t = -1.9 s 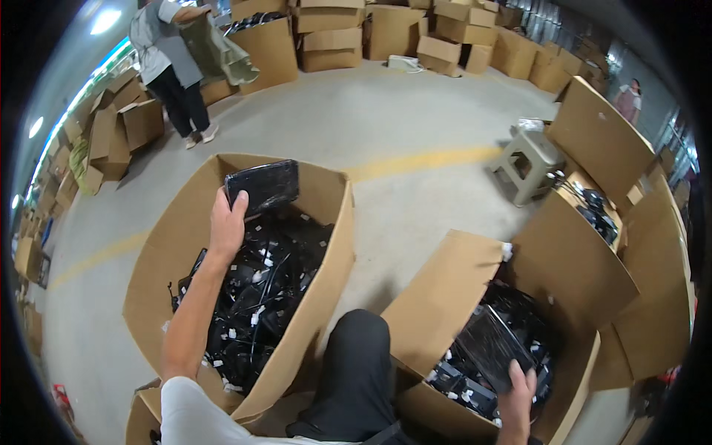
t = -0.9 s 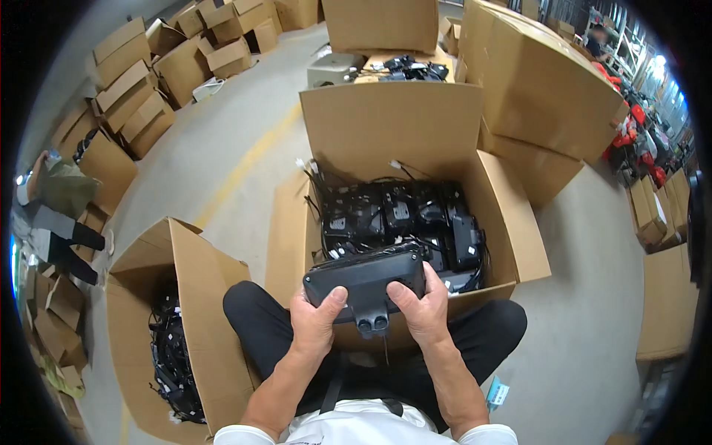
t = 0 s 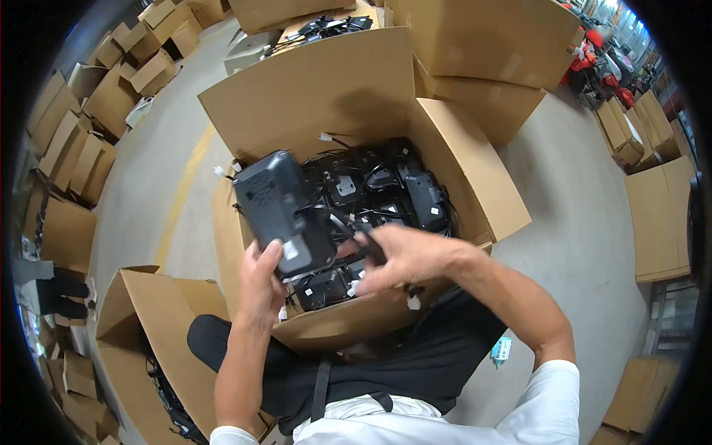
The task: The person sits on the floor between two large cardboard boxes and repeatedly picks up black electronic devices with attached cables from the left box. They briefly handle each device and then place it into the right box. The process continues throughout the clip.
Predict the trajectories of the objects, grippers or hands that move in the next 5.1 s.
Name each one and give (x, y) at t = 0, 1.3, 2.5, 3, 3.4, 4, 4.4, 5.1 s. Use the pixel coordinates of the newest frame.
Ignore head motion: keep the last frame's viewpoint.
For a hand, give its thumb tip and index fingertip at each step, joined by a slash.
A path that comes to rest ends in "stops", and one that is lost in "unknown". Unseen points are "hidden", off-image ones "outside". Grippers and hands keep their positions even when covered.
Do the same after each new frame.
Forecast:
black display unit with cable: (284, 215) (392, 216) hidden hidden hidden hidden hidden hidden
black display unit with cable: hidden hidden (128, 363) (243, 212) (275, 265) (194, 337) (250, 337) (296, 301)
black display unit with cable: hidden hidden hidden (176, 366) (148, 372) (167, 347) (245, 350) (286, 274)
left hand: (285, 243)/(289, 228) (143, 333)/(145, 334) (133, 375)/(138, 356) (205, 379)/(196, 363) (149, 378)/(146, 373) (160, 344)/(175, 328) (225, 362)/(194, 316) (278, 298)/(250, 262)
right hand: (369, 268)/(355, 239) (405, 232)/(397, 207) (235, 332)/(224, 307) (241, 217)/(242, 207) (280, 274)/(274, 255) (230, 373)/(187, 337) (285, 359)/(243, 312) (331, 276)/(334, 266)

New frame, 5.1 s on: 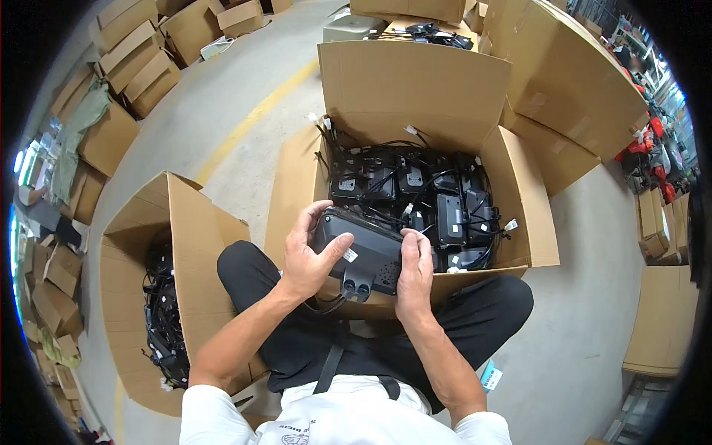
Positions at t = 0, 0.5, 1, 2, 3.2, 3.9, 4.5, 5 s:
black display unit with cable: (362, 251) (372, 270) (377, 189) hidden hidden hidden (416, 217) (416, 217)
black display unit with cable: (362, 224) (374, 247) (367, 187) hidden hidden hidden hidden hidden
black display unit with cable: hidden hidden hidden hidden (179, 225) (298, 229) (269, 256) (338, 271)
black display unit with cable: hidden hidden hidden hidden hidden (140, 263) (260, 224) (337, 248)
left hand: (352, 240)/(330, 203) (356, 272)/(348, 248) (381, 224)/(371, 192) (415, 224)/(406, 218) (146, 255)/(154, 249) (138, 277)/(129, 269) (252, 268)/(232, 225) (331, 274)/(309, 240)
right hand: (404, 238)/(401, 235) (382, 283)/(401, 256) (422, 214)/(402, 171) (430, 244)/(420, 217) (184, 234)/(194, 225) (308, 245)/(301, 226) (340, 237)/(344, 211) (385, 248)/(376, 246)

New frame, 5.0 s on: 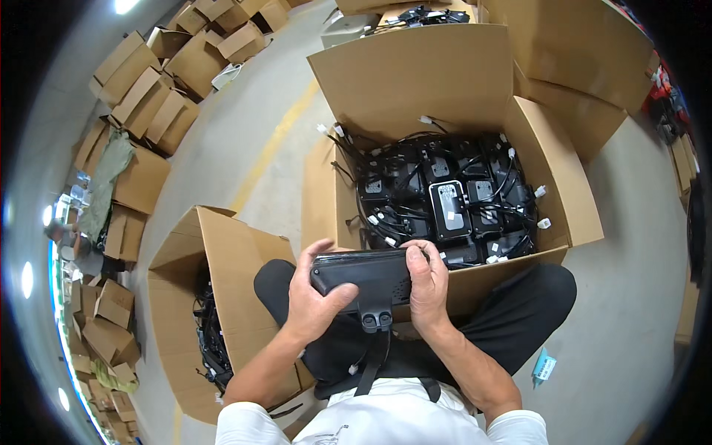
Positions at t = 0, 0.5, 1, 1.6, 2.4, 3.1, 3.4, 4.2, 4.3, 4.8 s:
black display unit with cable: (362, 279) (366, 290) (374, 295) (390, 315) (401, 288) (328, 249) (407, 216) (411, 227) stops
black display unit with cable: (358, 257) (367, 269) (361, 288) (374, 281) (392, 272) (321, 248) hidden hidden hidden hidden
left hand: (351, 284)/(331, 252) (352, 293)/(339, 269) (376, 309)/(367, 277) (388, 327)/(391, 292) (393, 316)/(384, 272) (325, 253)/(336, 244) (408, 213)/(411, 211) (263, 229)/(259, 215) (203, 270)/(197, 265) (208, 346)/(200, 343)
right hand: (407, 251)/(401, 248) (376, 303)/(400, 266) (396, 319)/(403, 286) (397, 303)/(408, 276) (436, 262)/(428, 263) (416, 303)/(409, 287) (462, 200)/(454, 181) (454, 229)/(439, 201) (463, 220)/(452, 192) (436, 242)/(428, 220)

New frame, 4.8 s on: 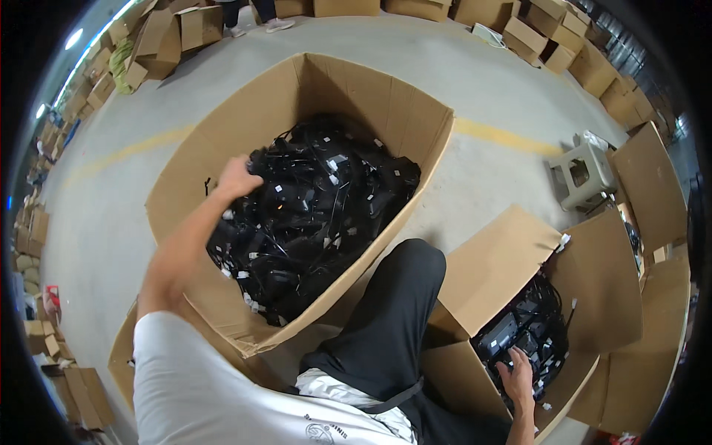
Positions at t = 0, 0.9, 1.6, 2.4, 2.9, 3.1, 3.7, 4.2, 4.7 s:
black display unit with cable: (254, 172) (411, 206) (450, 265) (481, 286) hidden hidden hidden hidden hidden
black display unit with cable: hidden (319, 187) (421, 263) (460, 322) (623, 316) (601, 315) (507, 311) (501, 308) hidden
left hand: (259, 180)/(253, 164) (291, 160)/(294, 150) (366, 314)/(371, 236) (446, 320)/(425, 276) (563, 360)/(580, 296) (595, 354)/(592, 316) (497, 314)/(489, 298) (464, 315)/(467, 311) (493, 333)/(497, 315)
right hand: (501, 367)/(513, 351) (425, 229)/(431, 217) (427, 293)/(437, 257) (469, 342)/(490, 298) (616, 386)/(665, 307) (623, 374)/(646, 313) (504, 344)/(502, 338) (505, 340)/(507, 335) (473, 373)/(479, 353)

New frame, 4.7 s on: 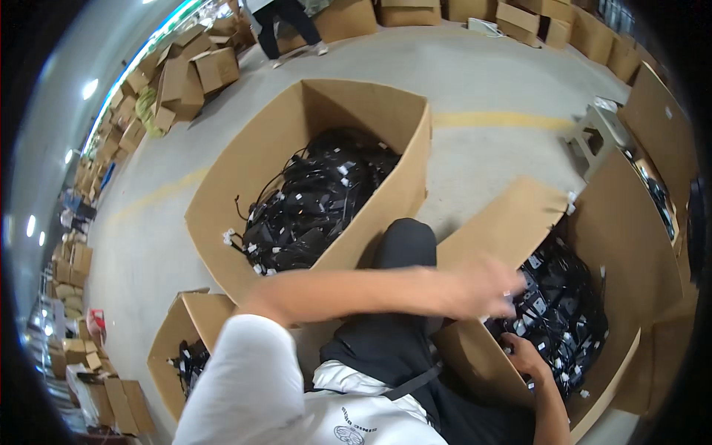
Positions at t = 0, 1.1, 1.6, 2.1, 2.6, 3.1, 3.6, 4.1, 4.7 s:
black display unit with cable: hidden (260, 216) (312, 162) (440, 253) (463, 275) (452, 303) (482, 323) (474, 343) (472, 351)
black display unit with cable: hidden hidden hidden (286, 264) (416, 271) (469, 267) (504, 264) (496, 299) (486, 332)
left hand: (496, 299)/(497, 279) (262, 203)/(256, 206) (288, 167)/(286, 175) (301, 135)/(333, 164) (450, 145)/(461, 172) (424, 424)/(455, 397) (481, 297)/(477, 276) (479, 284)/(478, 301) (467, 319)/(461, 317)
right hand: (498, 355)/(504, 334) (509, 351)/(519, 336) (476, 264)/(481, 228) (440, 260)/(443, 244) (468, 282)/(475, 269) (458, 322)/(443, 310) (522, 327)/(496, 311) (478, 361)/(531, 341) (488, 360)/(516, 344)

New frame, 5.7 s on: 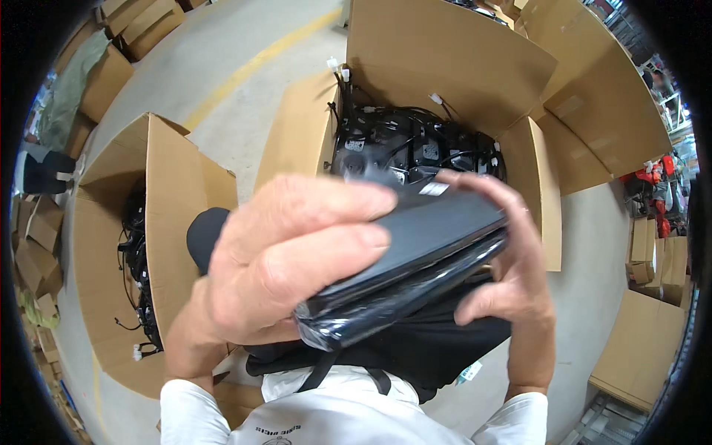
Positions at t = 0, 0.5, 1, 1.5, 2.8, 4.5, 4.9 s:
black display unit with cable: (406, 239) (504, 112) (412, 142) (400, 235) hidden hidden hidden
black display unit with cable: (406, 291) (496, 138) (437, 214) (402, 254) hidden hidden hidden
black display unit with cable: hidden hidden hidden hidden (140, 275) (234, 248) (304, 256)
black display unit with cable: hidden hidden hidden hidden hidden (246, 300) (282, 203)
left hand: (371, 284)/(373, 234) (414, 157)/(398, 99) (393, 137)/(391, 137) (370, 137)/(362, 119) (136, 275)/(133, 267) (161, 203)/(217, 194) (252, 259)/(230, 182)
right hand: (457, 313)/(465, 177) (525, 170)/(558, 105) (456, 173)/(470, 142) (420, 217)/(419, 225) (344, 215)/(346, 205) (266, 298)/(260, 262) (356, 250)/(338, 223)

